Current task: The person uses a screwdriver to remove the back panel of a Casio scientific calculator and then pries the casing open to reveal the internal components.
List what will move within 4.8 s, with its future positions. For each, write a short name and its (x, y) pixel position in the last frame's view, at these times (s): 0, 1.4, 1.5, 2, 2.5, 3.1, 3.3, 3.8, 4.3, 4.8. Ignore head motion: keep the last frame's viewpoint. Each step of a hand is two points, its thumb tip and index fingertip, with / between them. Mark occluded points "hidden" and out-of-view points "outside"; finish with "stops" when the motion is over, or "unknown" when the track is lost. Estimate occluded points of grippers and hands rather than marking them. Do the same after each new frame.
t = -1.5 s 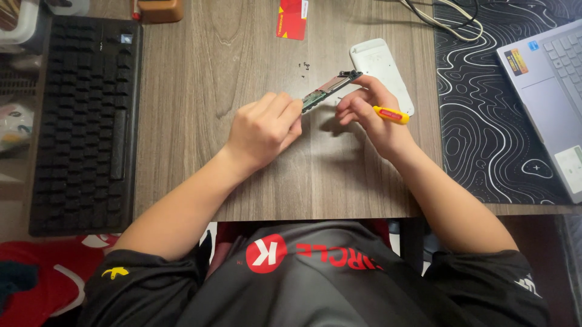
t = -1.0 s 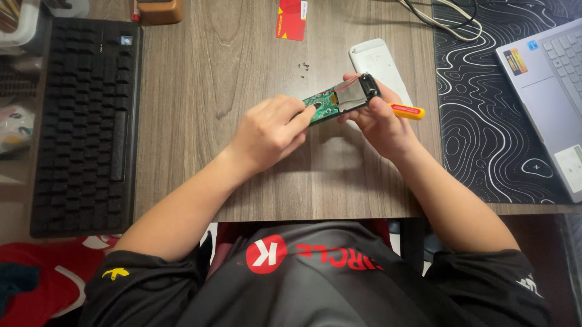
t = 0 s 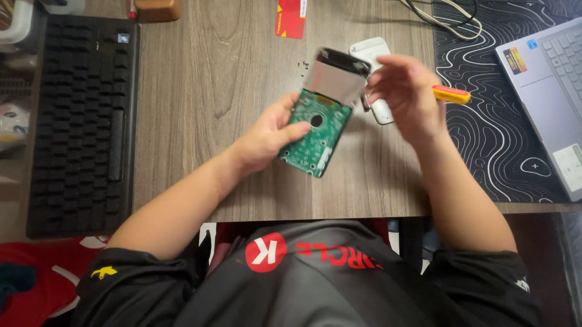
calculator body with green circuit board: (324, 113) (303, 137) (304, 142) (301, 157) (298, 152) stops
yellow and red screwdriver: (436, 91) (378, 116) (386, 113) (357, 139) (349, 143) (355, 147) stops
left hand: (308, 127)/(316, 102) (304, 106)/(322, 107) (302, 114)/(318, 112) (308, 130)/(317, 140) (305, 125)/(316, 134) (305, 124)/(317, 135) (306, 124)/(318, 135) (306, 124)/(315, 136) (305, 125)/(313, 138) (305, 124)/(318, 132)
right hand: (409, 69)/(380, 63) (358, 107)/(355, 96) (363, 99)/(362, 88) (333, 124)/(330, 117) (323, 149)/(315, 108) (335, 153)/(319, 106) stops

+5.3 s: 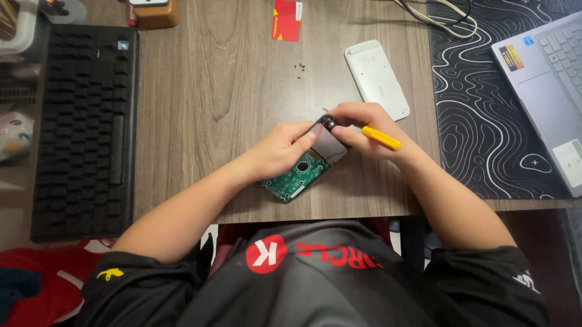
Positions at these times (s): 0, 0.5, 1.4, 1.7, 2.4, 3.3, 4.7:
calculator body with green circuit board: (308, 160) (308, 163) (261, 96) (265, 91) (290, 93) (282, 107) (294, 118)
white calculator back cover: (376, 80) (376, 80) (376, 80) (356, 82) (339, 80) (289, 120) (271, 129)
yellow and red screwdriver: (367, 131) (366, 130) (351, 61) (369, 66) (349, 77) (321, 127) (312, 130)
left hand: (314, 134)/(320, 146) (317, 135)/(318, 150) (246, 69)/(258, 72) (247, 72)/(256, 72) (272, 86)/(281, 73) (290, 122)/(295, 105) (278, 104)/(278, 90)
right hand: (335, 132)/(323, 121) (333, 128)/(331, 134) (342, 55)/(350, 52) (344, 76)/(386, 56) (329, 94)/(353, 68) (303, 137)/(328, 110) (288, 133)/(306, 87)

